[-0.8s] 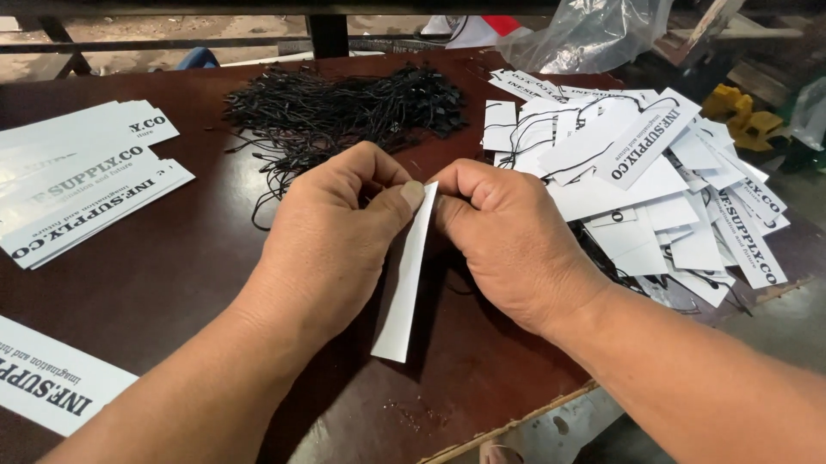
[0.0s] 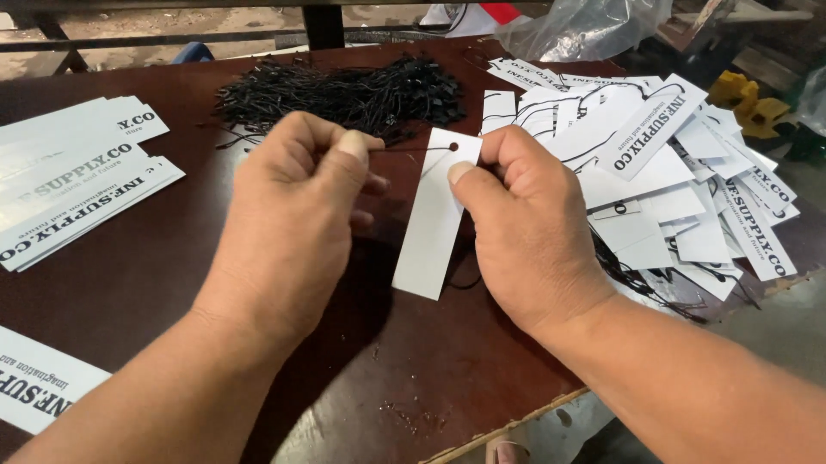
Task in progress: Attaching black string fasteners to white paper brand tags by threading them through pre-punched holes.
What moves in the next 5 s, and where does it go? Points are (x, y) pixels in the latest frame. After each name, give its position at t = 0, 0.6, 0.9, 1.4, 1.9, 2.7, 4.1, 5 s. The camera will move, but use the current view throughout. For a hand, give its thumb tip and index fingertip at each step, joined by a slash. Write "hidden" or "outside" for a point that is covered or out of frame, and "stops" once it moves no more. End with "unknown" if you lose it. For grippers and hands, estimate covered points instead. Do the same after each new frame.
white paper brand tag: (436, 213) (435, 213) (439, 204) (456, 190) (458, 183) (472, 123) (575, 111) (575, 111)
black string fastener: (416, 150) (401, 170) (414, 185) (456, 165) (456, 168) (496, 116) (593, 134) (593, 134)
left hand: (361, 137)/(358, 167) (304, 107)/(300, 138) (366, 140)/(359, 172) (416, 214)/(428, 218) (390, 221)/(426, 225) (370, 194)/(398, 191) (282, 181)/(299, 173) (260, 158)/(268, 167)
right hand: (458, 176)/(478, 201) (461, 174)/(489, 199) (466, 166)/(492, 192) (487, 154)/(497, 165) (482, 166)/(487, 137) (486, 162)/(520, 96) (354, 197)/(328, 186) (308, 176)/(326, 182)

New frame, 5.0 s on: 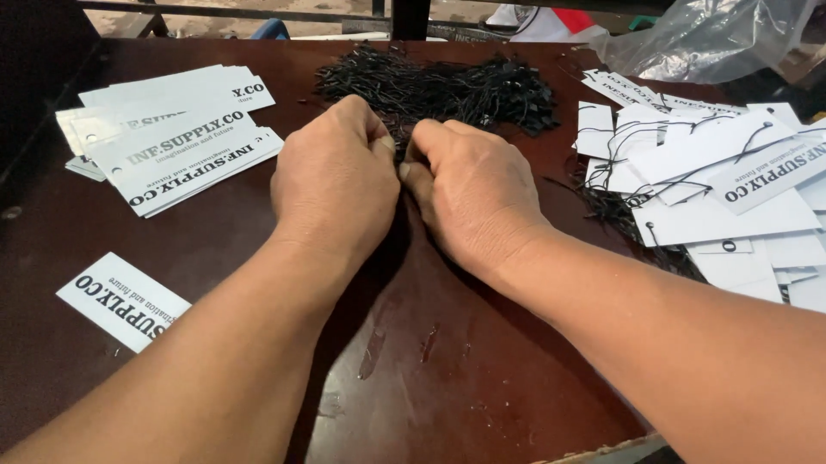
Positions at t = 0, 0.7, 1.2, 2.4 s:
black string fastener: hidden (535, 154) (496, 93) (476, 118)
left hand: (371, 143)/(376, 152) (411, 149)/(417, 157) (412, 145)/(419, 120) (451, 136)/(456, 107)
right hand: (413, 166)/(429, 175) (567, 163)/(557, 157) (522, 45)/(518, 58) (496, 116)/(495, 101)

